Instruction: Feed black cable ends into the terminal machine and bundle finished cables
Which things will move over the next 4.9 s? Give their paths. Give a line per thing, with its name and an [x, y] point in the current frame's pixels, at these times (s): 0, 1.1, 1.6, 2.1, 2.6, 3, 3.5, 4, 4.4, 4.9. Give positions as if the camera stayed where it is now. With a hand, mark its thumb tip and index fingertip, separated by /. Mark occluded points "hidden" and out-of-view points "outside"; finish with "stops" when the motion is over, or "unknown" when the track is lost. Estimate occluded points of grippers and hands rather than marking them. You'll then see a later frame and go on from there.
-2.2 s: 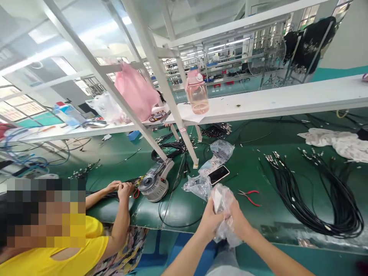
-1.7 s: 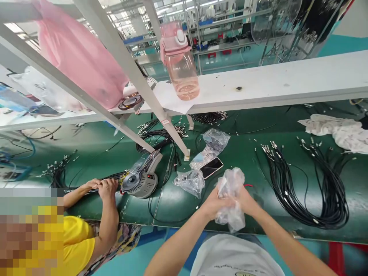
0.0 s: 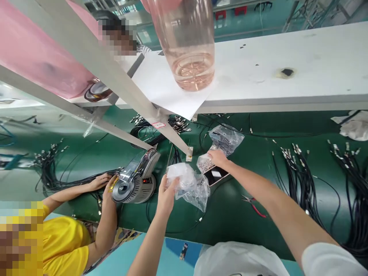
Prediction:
empty clear plastic bag: [181, 176] hidden [196, 148] hidden hidden hidden hidden hidden hidden hidden
clear bag of metal terminals: [197, 193] [196, 183] [192, 175] [193, 148] [193, 146] [194, 143] [199, 146] stops
clear bag of black parts: [226, 139] [226, 139] [219, 144] [207, 144] [207, 140] [209, 142] [215, 141] stops
small bag of pale parts: [205, 161] hidden [187, 150] hidden hidden hidden hidden hidden hidden hidden
bundle of black cables: [325, 203] [325, 203] [325, 203] [325, 203] [325, 203] [325, 203] [325, 203] [302, 197] [291, 198] [293, 198]
left hand: [180, 178]/[177, 173] [204, 185]/[194, 167] [181, 179]/[187, 168] [195, 154]/[195, 141] [200, 151]/[197, 142] [204, 150]/[201, 145] [265, 209]/[263, 202] outside/[357, 199] outside outside

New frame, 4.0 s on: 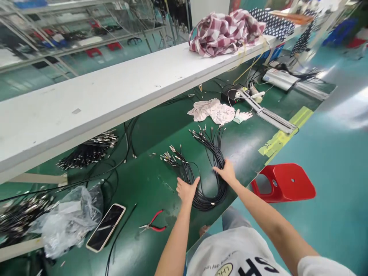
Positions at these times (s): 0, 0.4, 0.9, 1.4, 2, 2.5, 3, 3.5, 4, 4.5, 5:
bundle of black cables: [202, 180] [208, 179] [213, 164] [212, 155] [212, 172] [215, 189] [207, 196] [211, 179] [216, 173] stops
red-handled pliers: [153, 224] [153, 224] [153, 224] [153, 224] [153, 224] [153, 224] [140, 211] [146, 206] stops
white work glove: [243, 117] [243, 117] [243, 117] [236, 93] [226, 110] stops
left hand: [195, 182]/[178, 180] [194, 179]/[186, 174] [223, 187]/[216, 178] [228, 186]/[226, 183] [230, 196]/[224, 195] [200, 208]/[197, 207] [153, 203]/[147, 206] [229, 193]/[226, 192] [220, 187]/[222, 188] [230, 188]/[228, 191] [227, 186]/[226, 189]

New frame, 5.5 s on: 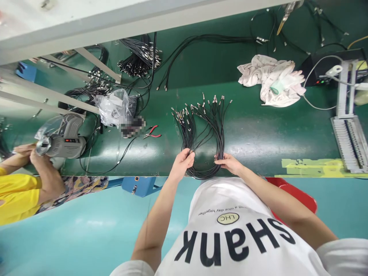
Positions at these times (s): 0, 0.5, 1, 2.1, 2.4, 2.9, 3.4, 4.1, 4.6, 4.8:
bundle of black cables: [204, 146] [204, 144] [205, 146] [203, 145] [204, 146] [204, 144] [177, 143] [180, 158] [173, 175] [170, 182]
left hand: [196, 154]/[196, 159] [214, 166]/[211, 163] [198, 154]/[197, 157] [207, 166]/[207, 167] [200, 161]/[199, 164] [201, 151]/[195, 158] [26, 43]/[29, 80] [199, 180]/[197, 185] [142, 140]/[154, 122] [136, 142]/[150, 136]
right hand: [216, 163]/[215, 157] [215, 161]/[215, 155] [218, 161]/[216, 157] [211, 165]/[211, 158] [213, 163]/[212, 159] [218, 153]/[217, 158] [196, 152]/[194, 152] [191, 121]/[190, 127] [195, 156]/[195, 164] [198, 161]/[197, 171]

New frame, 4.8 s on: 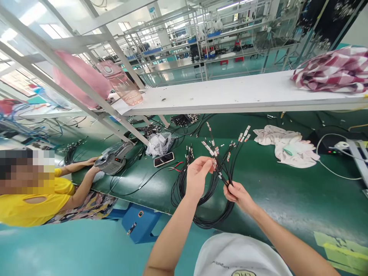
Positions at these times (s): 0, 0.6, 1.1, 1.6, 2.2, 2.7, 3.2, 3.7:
bundle of black cables: [213, 192] [214, 194] [214, 195] [216, 193] [217, 192] [216, 194] [219, 191] [222, 189]
left hand: [211, 161]/[213, 160] [209, 167]/[210, 165] [215, 170]/[217, 171] [197, 157]/[201, 161] [208, 160]/[213, 162] [205, 154]/[207, 158] [222, 164]/[219, 161] [216, 161]/[220, 167]
right hand: [228, 186]/[226, 194] [229, 188]/[227, 198] [228, 189]/[223, 196] [227, 184]/[223, 185] [221, 184]/[222, 183] [223, 191]/[222, 192] [232, 180]/[229, 186] [234, 178]/[231, 178]

